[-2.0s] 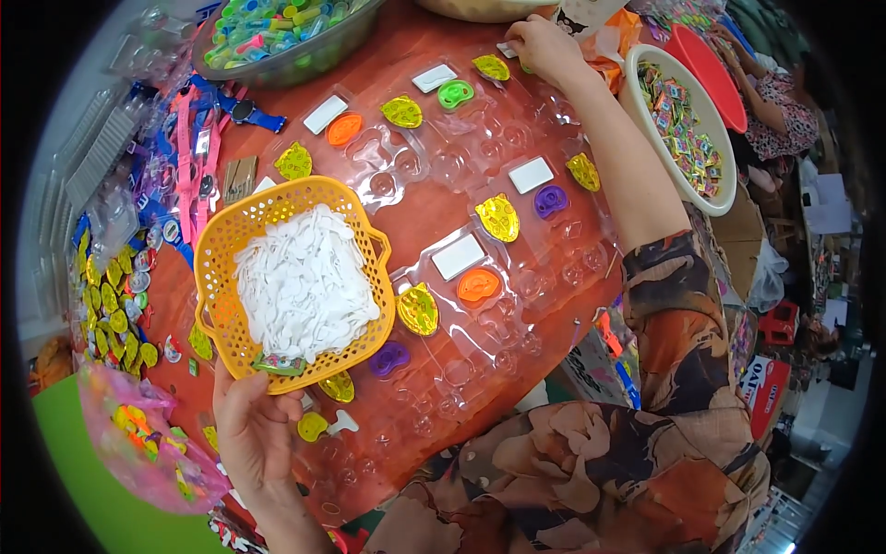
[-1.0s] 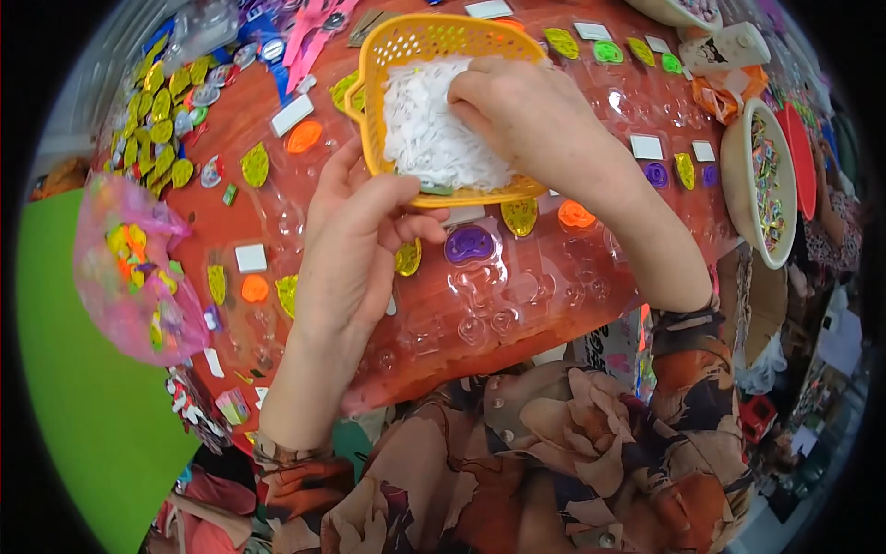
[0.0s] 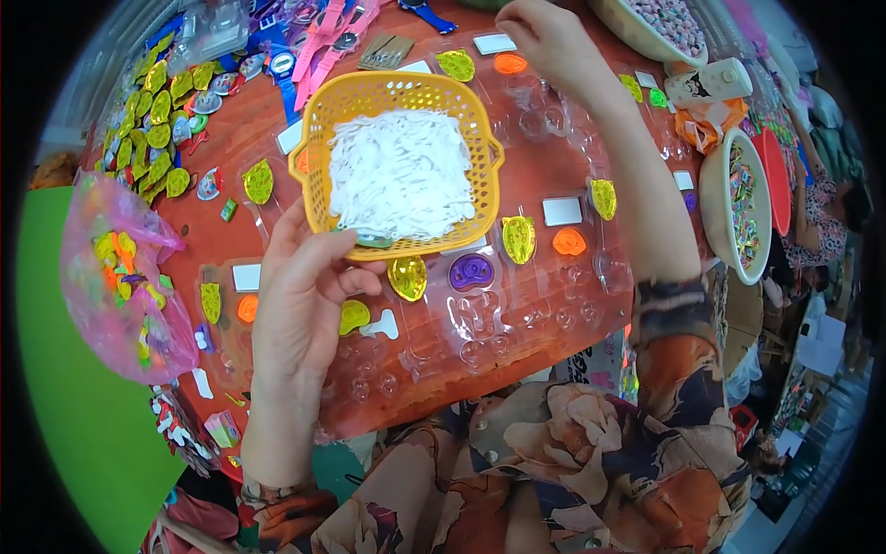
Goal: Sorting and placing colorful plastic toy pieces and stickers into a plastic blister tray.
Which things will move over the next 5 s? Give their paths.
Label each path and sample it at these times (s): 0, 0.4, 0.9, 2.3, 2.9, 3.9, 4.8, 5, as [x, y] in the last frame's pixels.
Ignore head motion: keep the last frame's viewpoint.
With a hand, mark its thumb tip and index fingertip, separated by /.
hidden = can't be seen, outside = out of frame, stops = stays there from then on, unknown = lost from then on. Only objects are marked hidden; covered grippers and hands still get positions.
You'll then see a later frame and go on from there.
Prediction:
yellow basket of white pieces: [399, 166] [382, 172] [357, 182] [238, 238] [221, 268] [203, 295] [221, 346] [229, 352]
left hand: [347, 232]/[335, 192] [330, 243]/[322, 207] [309, 258]/[304, 218] [220, 312]/[215, 271] [205, 341]/[199, 304] [199, 363]/[193, 325] [213, 437]/[198, 398] [220, 434]/[207, 394]
right hand: [508, 26]/[506, 25] [478, 62]/[472, 49] [421, 91]/[420, 84] [280, 243]/[282, 233] [245, 165]/[242, 152] [228, 297]/[217, 287] [344, 277]/[338, 266] [328, 288]/[321, 277]

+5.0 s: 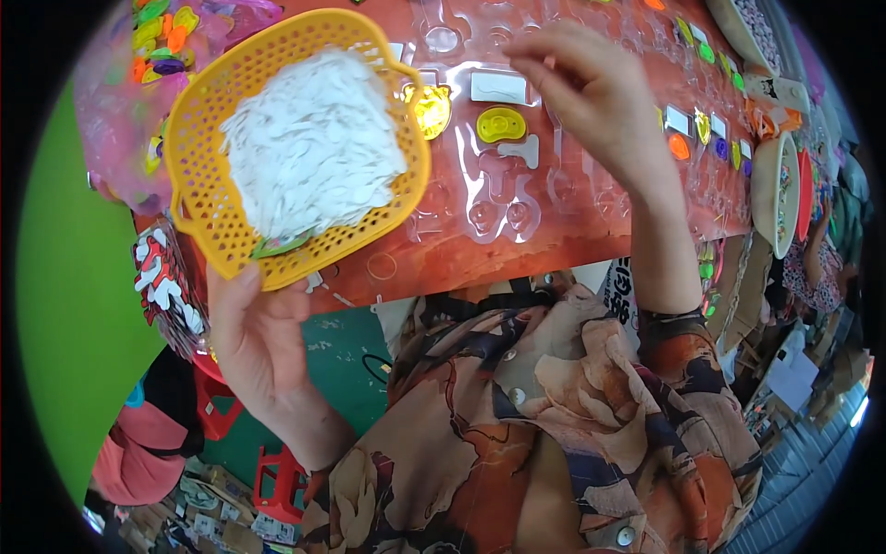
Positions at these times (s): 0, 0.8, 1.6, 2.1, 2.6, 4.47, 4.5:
yellow basket of white pieces: [298, 147] [327, 166] [403, 130] [478, 116] [543, 117] [613, 127] [613, 128]
left hand: [243, 272]/[231, 219] [287, 285]/[268, 230] [360, 253]/[332, 186] [428, 202]/[405, 143] [518, 191]/[493, 132] [617, 182]/[593, 136] [619, 182]/[594, 135]
right hand: [516, 70]/[509, 57] [357, 171]/[352, 153] [453, 168]/[456, 144] [629, 104]/[630, 93] [613, 169]/[617, 158] [679, 120]/[678, 110] [687, 120]/[687, 111]

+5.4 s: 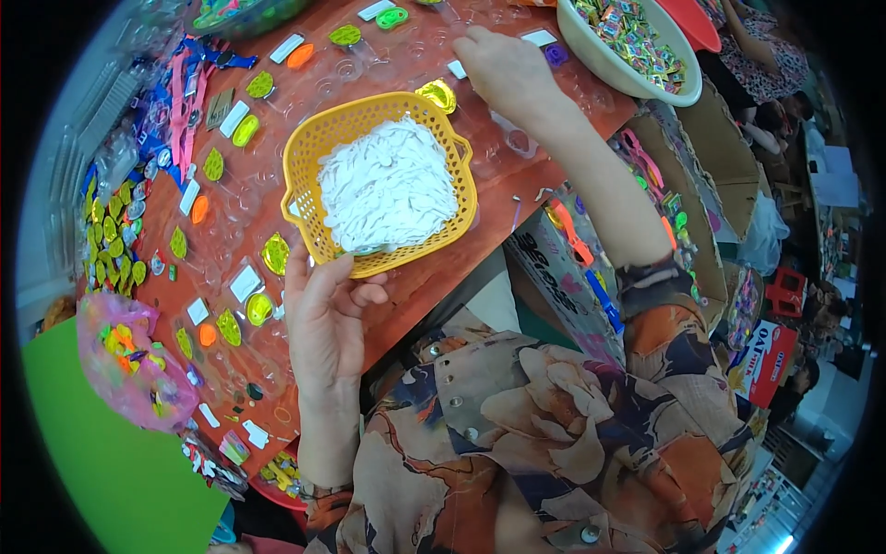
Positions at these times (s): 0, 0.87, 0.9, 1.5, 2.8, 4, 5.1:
yellow basket of white pieces: [379, 183] [414, 147] [416, 148] [447, 136] [620, 14] stops
handful of colorful sticker packets: hidden hidden hidden hidden [622, 60] [428, 39] [353, 74]
left hand: [343, 259]/[326, 226] [378, 208]/[361, 177] [378, 209]/[361, 178] [409, 188]/[392, 152] [449, 188]/[451, 176] [431, 20]/[441, 21] [356, 66]/[356, 69]
right hand: [470, 64]/[466, 55] [440, 137]/[429, 125] [462, 107]/[452, 94] [525, 76]/[520, 54] [626, 77]/[631, 74] [446, 33]/[442, 29] outside

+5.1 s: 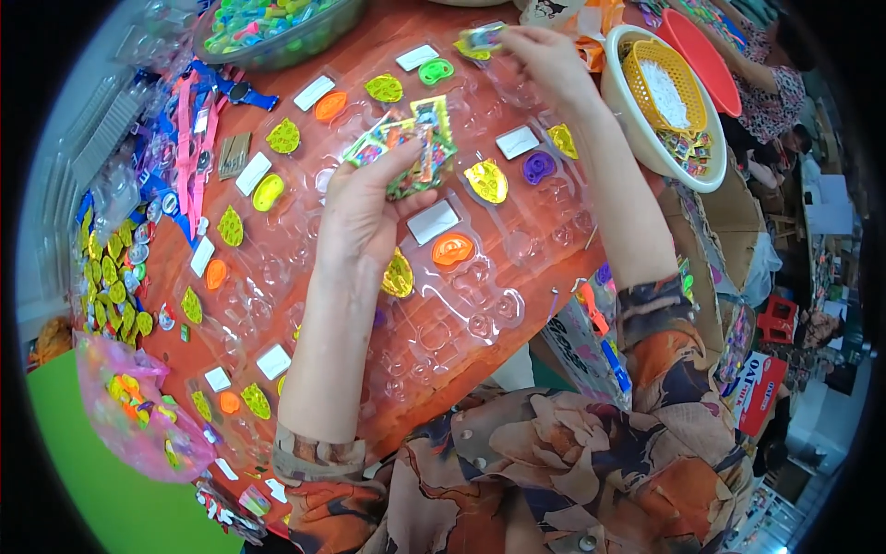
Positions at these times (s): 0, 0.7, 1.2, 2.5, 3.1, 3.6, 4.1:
handful of colorful sticker packets: [408, 147] [383, 160] [382, 154] [297, 191] [275, 206] [274, 224] [239, 295]
green sticker packet: hidden hidden hidden hidden [335, 64] [315, 92] [315, 92]
left hand: [416, 141]/[410, 137] [386, 155]/[384, 150] [386, 147]/[387, 139] [303, 180]/[307, 169] [282, 201]/[287, 187] [277, 219]/[282, 204] [239, 289]/[241, 268]
right hand: [497, 39]/[492, 44] [508, 30]/[497, 25] [448, 55]/[445, 51] [325, 171]/[333, 155] [338, 50]/[345, 51] [255, 191]/[266, 182] [280, 134]/[289, 125]

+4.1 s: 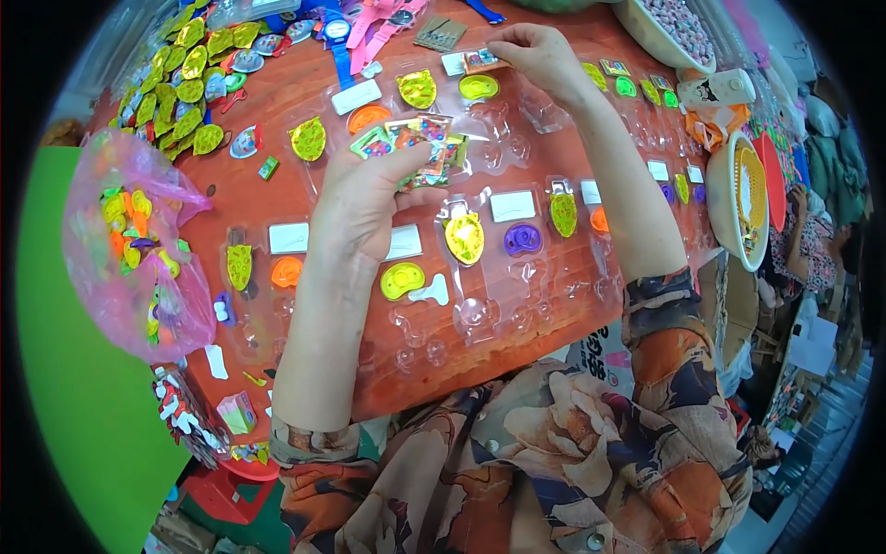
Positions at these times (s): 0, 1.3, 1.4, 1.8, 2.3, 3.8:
handful of colorful sticker packets: [413, 150] [336, 204] [333, 198] [316, 208] [285, 246] [402, 342]
orange sticker packet: [482, 60] [442, 67] [438, 68] [438, 68] [438, 68] hidden
bluish sticker packet: hidden hidden hidden [353, 120] [324, 116] hidden
yellow-green sticker packet: hidden hidden hidden hidden [297, 232] [279, 271]
left hand: [431, 142]/[426, 127] [343, 196]/[345, 176] [339, 194]/[339, 171] [325, 205]/[319, 180] [290, 237]/[285, 217] [427, 347]/[415, 327]
right hand: [487, 46]/[490, 46] [402, 95]/[405, 84] [367, 149]/[370, 143] [367, 97]/[367, 85] [331, 155]/[341, 136] [418, 348]/[415, 321]

